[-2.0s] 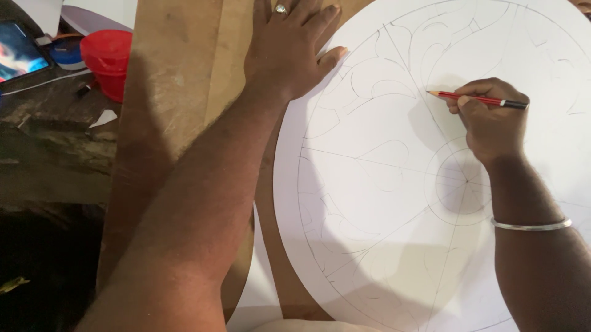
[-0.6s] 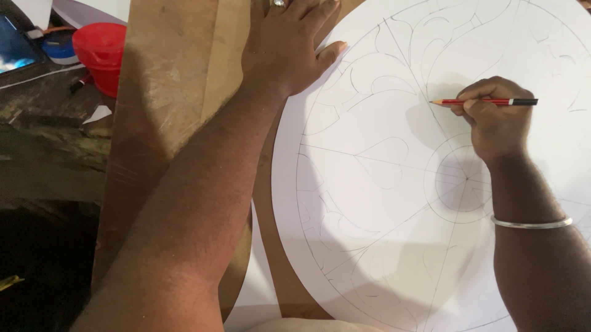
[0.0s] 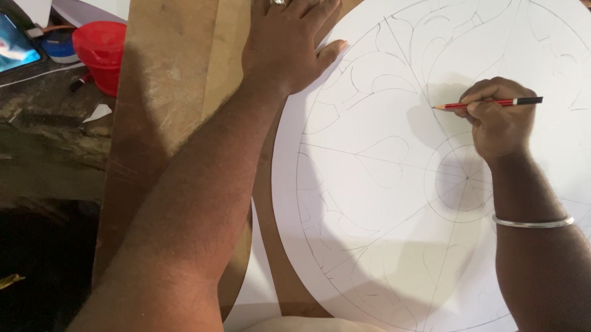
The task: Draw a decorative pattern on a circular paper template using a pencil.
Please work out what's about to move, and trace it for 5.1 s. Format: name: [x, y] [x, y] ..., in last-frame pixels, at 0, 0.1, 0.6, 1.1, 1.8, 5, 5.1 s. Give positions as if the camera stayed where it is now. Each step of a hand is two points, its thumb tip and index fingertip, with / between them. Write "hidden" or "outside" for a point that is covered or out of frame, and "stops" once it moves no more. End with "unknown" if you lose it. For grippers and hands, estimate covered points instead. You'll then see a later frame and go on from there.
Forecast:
red and black pencil: [488, 104] [488, 105] [488, 104] [482, 98] [479, 94] hidden hidden
circular white paper template: [467, 177] [467, 177] [467, 177] [467, 177] [467, 177] [471, 73] [472, 75]
left hand: [342, 45]/outside [342, 46]/outside [342, 46]/outside [342, 45]/outside [341, 46]/outside [337, 77]/[343, 28] [339, 78]/[346, 28]
right hand: [479, 110]/[470, 111] [480, 111]/[470, 110] [481, 109]/[470, 108] [471, 99]/[465, 96] [466, 97]/[461, 92] unknown

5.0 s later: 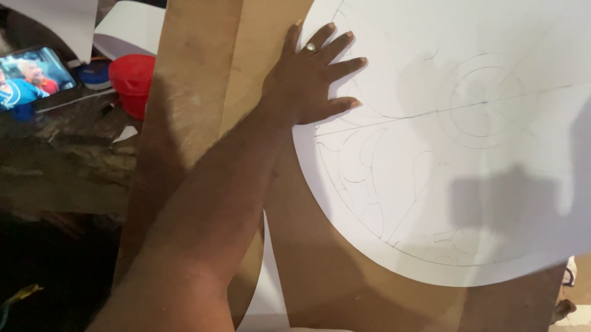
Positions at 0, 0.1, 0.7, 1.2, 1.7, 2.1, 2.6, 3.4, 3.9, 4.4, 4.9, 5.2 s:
red and black pencil: hidden hidden [451, 176] [437, 165] [433, 153] [432, 155] stops

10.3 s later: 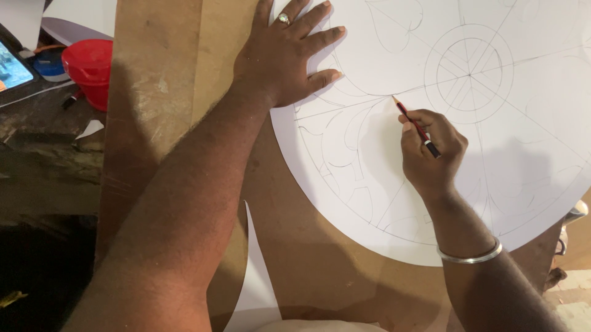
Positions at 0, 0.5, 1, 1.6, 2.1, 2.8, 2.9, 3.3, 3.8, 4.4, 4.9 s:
red and black pencil: [416, 126] [419, 126] [418, 126] [406, 132] [402, 136] [417, 128] [417, 128] [408, 132] [403, 136] [417, 129] [409, 138]
right hand: [409, 122]/[409, 115] [412, 122]/[412, 115] [412, 122]/[412, 115] [400, 128]/[399, 122] [396, 134]/[394, 127] [413, 124]/[412, 118] [412, 124]/[411, 118] [402, 128]/[401, 121] [398, 132]/[397, 126] [413, 125]/[412, 119] [403, 137]/[401, 129]

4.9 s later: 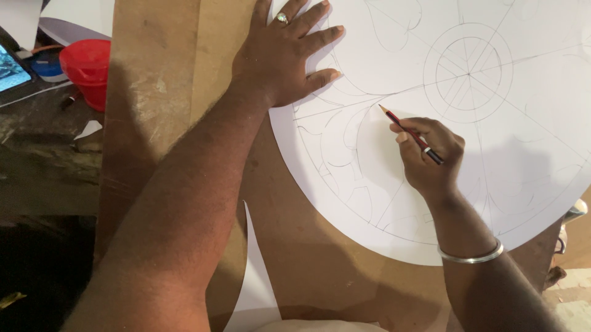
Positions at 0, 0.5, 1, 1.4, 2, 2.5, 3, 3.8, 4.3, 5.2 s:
red and black pencil: [410, 134] [360, 217] [362, 151] [359, 155] [358, 156] [360, 154] [361, 151] [359, 154] [365, 149] [369, 147]
right hand: [404, 132]/[402, 125] [353, 214]/[351, 207] [356, 151]/[352, 142] [354, 154]/[351, 148] [354, 156]/[350, 148] [355, 154]/[352, 146] [354, 153]/[351, 145] [355, 154]/[351, 145] [360, 149]/[357, 140] [363, 146]/[362, 136]

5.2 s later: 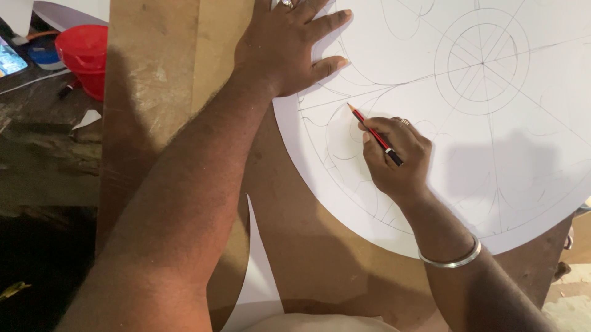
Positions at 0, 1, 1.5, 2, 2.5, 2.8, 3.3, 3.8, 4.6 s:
right hand: [369, 134]/[368, 123] [366, 134]/[363, 125] [367, 133]/[366, 123] [373, 128]/[373, 120] [370, 131]/[368, 122] [373, 129]/[371, 120] [371, 131]/[369, 122] [378, 126]/[378, 118] [368, 132]/[368, 121]

